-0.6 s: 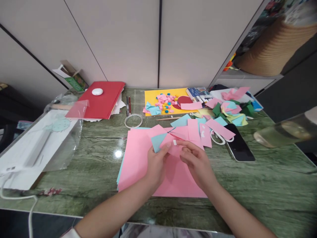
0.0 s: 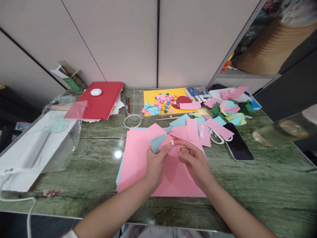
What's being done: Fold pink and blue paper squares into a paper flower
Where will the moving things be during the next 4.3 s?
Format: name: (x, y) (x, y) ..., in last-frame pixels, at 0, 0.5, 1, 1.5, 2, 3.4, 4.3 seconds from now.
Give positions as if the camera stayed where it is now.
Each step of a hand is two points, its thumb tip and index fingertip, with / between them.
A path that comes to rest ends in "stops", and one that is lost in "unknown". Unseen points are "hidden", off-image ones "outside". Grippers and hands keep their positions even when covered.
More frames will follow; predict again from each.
pink and blue folded paper flower: (166, 138) (167, 137) (166, 137) (165, 138) (164, 138) (180, 140) (178, 144)
left hand: (170, 145)/(168, 144) (170, 144)/(167, 143) (167, 143)/(165, 144) (166, 142)/(162, 140) (165, 139)/(157, 139) (178, 147)/(180, 145) (179, 148)/(179, 142)
right hand: (178, 152)/(174, 143) (179, 149)/(173, 141) (179, 149)/(172, 142) (176, 151)/(169, 145) (177, 153)/(168, 142) (182, 144)/(181, 145) (182, 145)/(184, 149)

